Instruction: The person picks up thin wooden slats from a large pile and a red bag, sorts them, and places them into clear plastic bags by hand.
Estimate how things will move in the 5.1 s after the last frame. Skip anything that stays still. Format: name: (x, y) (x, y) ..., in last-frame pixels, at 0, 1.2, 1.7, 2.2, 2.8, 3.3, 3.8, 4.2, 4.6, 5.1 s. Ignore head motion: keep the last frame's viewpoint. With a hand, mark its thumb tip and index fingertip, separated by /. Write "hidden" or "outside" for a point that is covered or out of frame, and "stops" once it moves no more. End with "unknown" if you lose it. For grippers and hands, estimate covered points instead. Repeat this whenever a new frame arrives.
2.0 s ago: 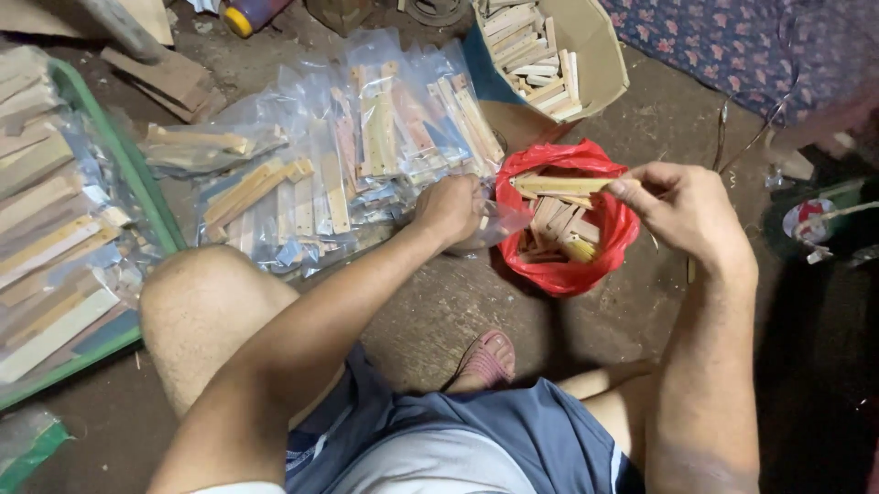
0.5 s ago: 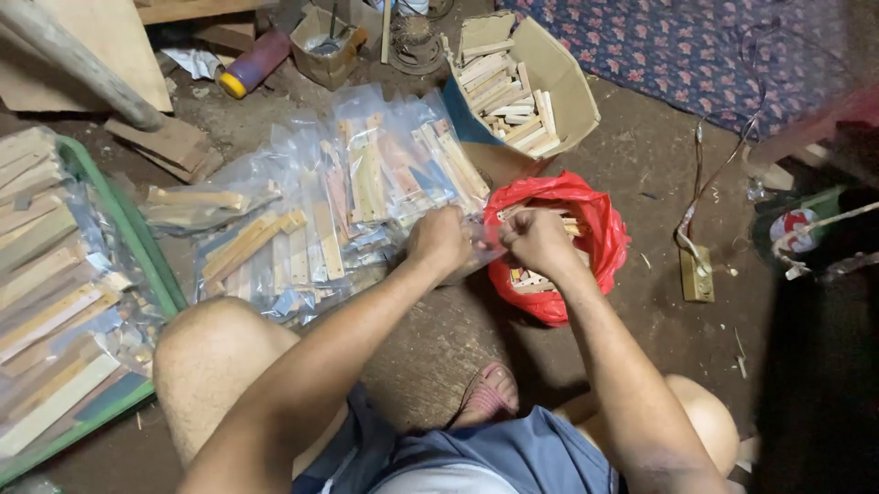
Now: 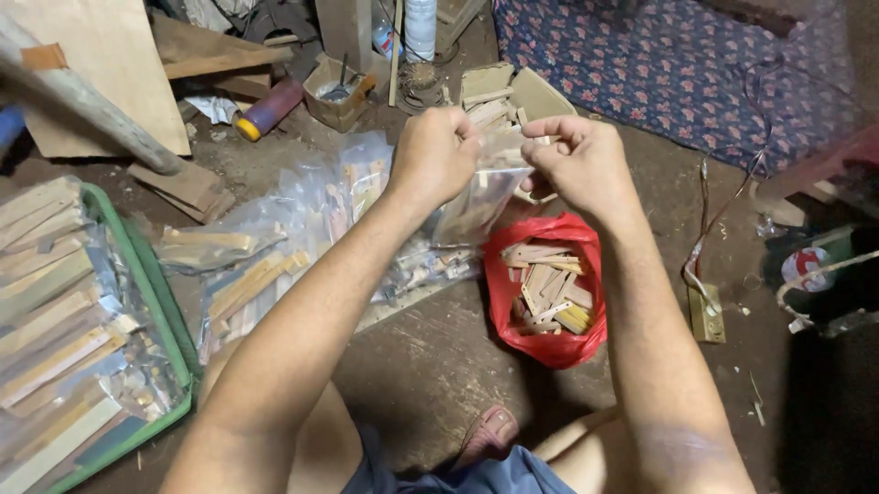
clear plastic bag of pink and yellow slats: (481, 192) (461, 130) (458, 135) (454, 133) (438, 122) (455, 120) (450, 120) (417, 150) (425, 146) (460, 141)
left hand: (470, 146)/(475, 151) (442, 111)/(446, 112) (440, 113)/(445, 114) (439, 103)/(439, 116) (423, 101)/(427, 102) (433, 101)/(438, 103) (433, 99)/(431, 111) (416, 99)/(423, 101) (411, 103)/(418, 104) (470, 231)/(433, 162)
right hand: (529, 149)/(530, 135) (516, 200)/(515, 198) (522, 173)/(520, 183) (592, 26)/(577, 10) (523, 71)/(525, 68) (506, 187)/(506, 178) (580, 52)/(581, 41) (440, 130)/(429, 98) (442, 145)/(462, 94) (470, 52)/(473, 94)

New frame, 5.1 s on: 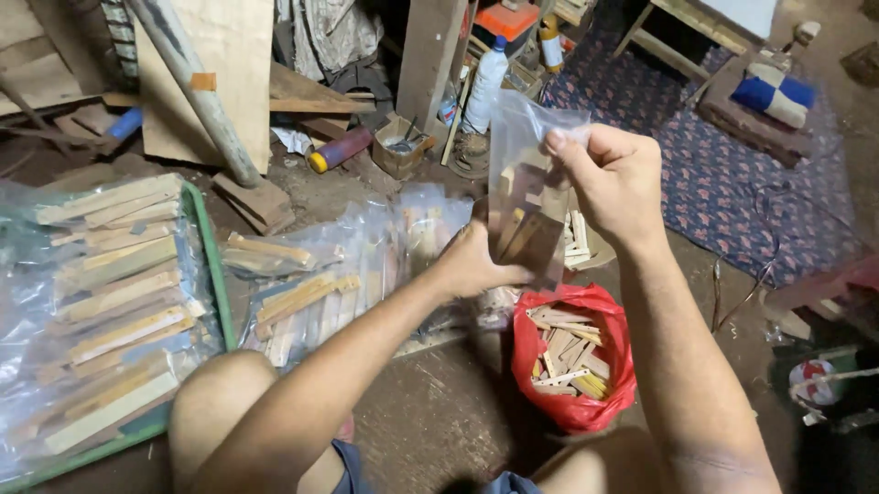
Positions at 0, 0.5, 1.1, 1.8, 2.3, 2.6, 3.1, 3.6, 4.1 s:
clear plastic bag of pink and yellow slats: (529, 199) (518, 246) (483, 215) (408, 275) (267, 234) (143, 223) outside outside outside
left hand: (522, 273)/(496, 216) (489, 305)/(488, 299) (467, 304)/(454, 270) (378, 248)/(369, 221) (62, 180)/(85, 170) outside outside outside outside
right hand: (552, 136)/(551, 164) (562, 154)/(550, 188) (484, 252)/(491, 234) (390, 337)/(413, 332) (339, 294)/(334, 293) (236, 274)/(214, 272) (33, 309)/(51, 312) outside (245, 241)/(255, 243)

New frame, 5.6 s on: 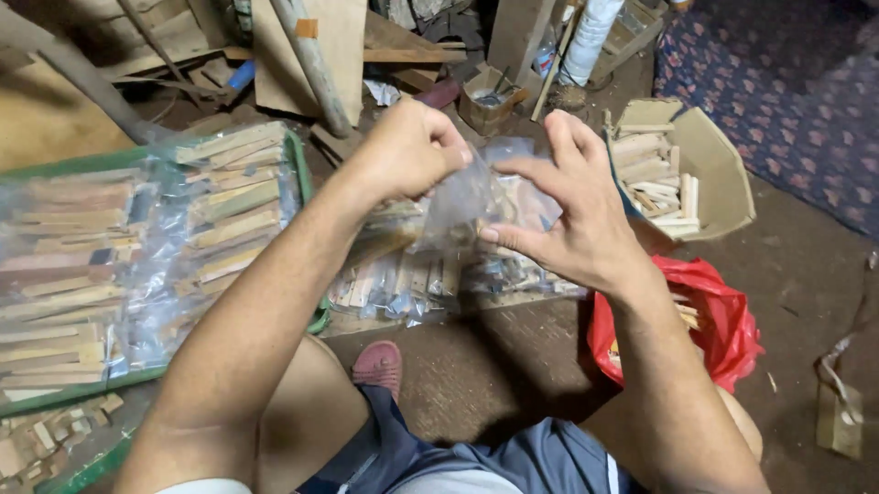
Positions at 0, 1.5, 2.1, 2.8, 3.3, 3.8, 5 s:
clear plastic bag of tan slats: (460, 213) (576, 320) (564, 325) (580, 324) (579, 318) (580, 316) (583, 305)
left hand: (458, 156)/(456, 168) (581, 300)/(570, 302) (564, 300)/(555, 302) (578, 303)/(574, 308) (583, 303)/(579, 307) (585, 299)/(584, 300) (581, 287)/(580, 291)
right hand: (492, 237)/(505, 173) (643, 317)/(647, 321) (631, 323)/(636, 330) (606, 322)/(613, 315) (681, 299)/(684, 299) (637, 317)/(630, 329) (581, 320)/(615, 273)

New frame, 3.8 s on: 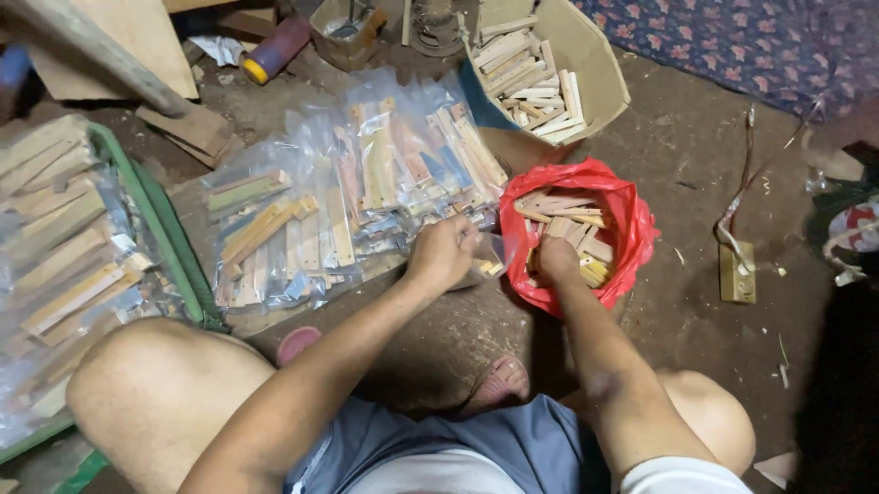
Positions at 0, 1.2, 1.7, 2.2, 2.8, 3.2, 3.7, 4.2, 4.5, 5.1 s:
clear plastic bag of tan slats: (481, 258) (475, 251) (465, 209) (489, 208) (461, 245) (481, 255) (481, 254) (487, 239) (485, 239) (536, 184)
whitish wooden slat with a hole: hidden hidden hidden hidden hidden hidden hidden hidden (555, 134) (629, 57)
left hand: (476, 244)/(475, 245) (471, 231)/(472, 235) (499, 284)/(453, 201) (494, 267)/(479, 213) (457, 204)/(459, 214) (460, 249)/(462, 243) (472, 243)/(472, 247) (475, 227)/(477, 230) (471, 220)/(474, 223) (524, 137)/(528, 144)
right hand: (540, 242)/(536, 255) (472, 270)/(498, 211) (495, 182)/(498, 191) (537, 125)/(541, 143) (500, 223)/(504, 227) (509, 241)/(512, 248) (562, 149)/(562, 151) (562, 139)/(561, 127) (567, 140)/(570, 131) (680, 78)/(683, 71)

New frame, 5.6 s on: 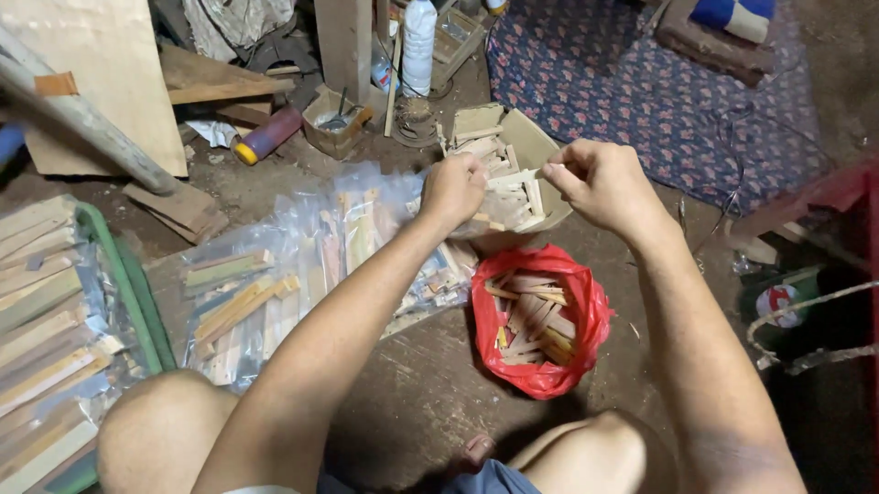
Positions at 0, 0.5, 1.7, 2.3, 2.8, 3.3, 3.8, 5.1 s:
clear plastic bag of tan slats: (501, 206) (484, 217) (467, 187) (474, 192) (462, 208) (455, 203) (448, 187) (413, 216)
left hand: (482, 177)/(486, 175) (489, 180)/(493, 175) (458, 148)/(463, 151) (464, 150)/(471, 154) (472, 162)/(476, 167) (473, 162)/(472, 149) (457, 285)/(433, 227) (375, 289)/(364, 263)
right hand: (559, 176)/(557, 173) (506, 201)/(506, 192) (485, 179)/(489, 179) (537, 133)/(540, 130) (473, 191)/(480, 173) (493, 173)/(480, 161) (493, 107)/(497, 71) (402, 186)/(422, 189)

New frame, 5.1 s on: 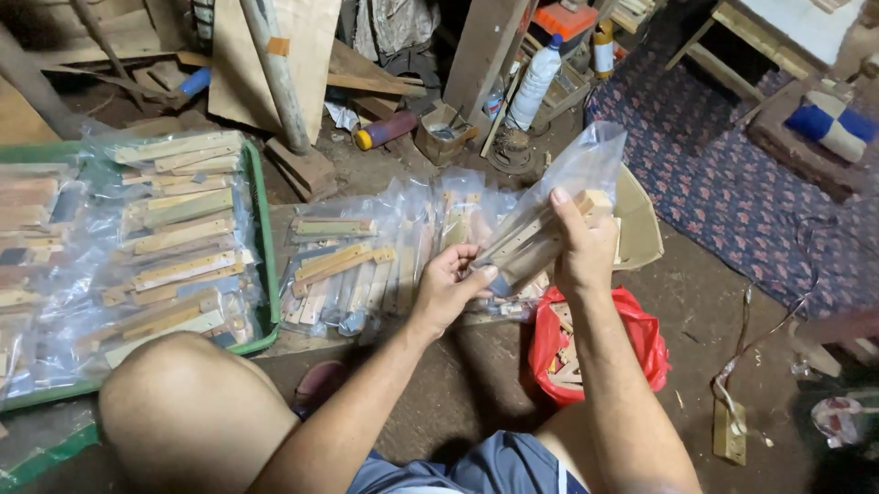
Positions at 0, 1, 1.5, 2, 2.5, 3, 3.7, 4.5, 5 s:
clear plastic bag of tan slats: (549, 220) (520, 246) (474, 226) (449, 222) (342, 204) (127, 139) outside (22, 212) (22, 212)
left hand: (497, 271)/(485, 251) (493, 299)/(487, 267) (504, 257)/(492, 233) (472, 221)/(450, 178) (269, 148)/(270, 145) outside outside (330, 191)/(321, 172) (459, 256)/(447, 252)
right hand: (558, 191)/(568, 199) (542, 224)/(544, 228) (504, 273)/(508, 214) (432, 324)/(439, 299) (390, 250)/(384, 266) (232, 163)/(234, 173) (16, 237)/(49, 230) (467, 257)/(465, 255) (479, 268)/(485, 274)

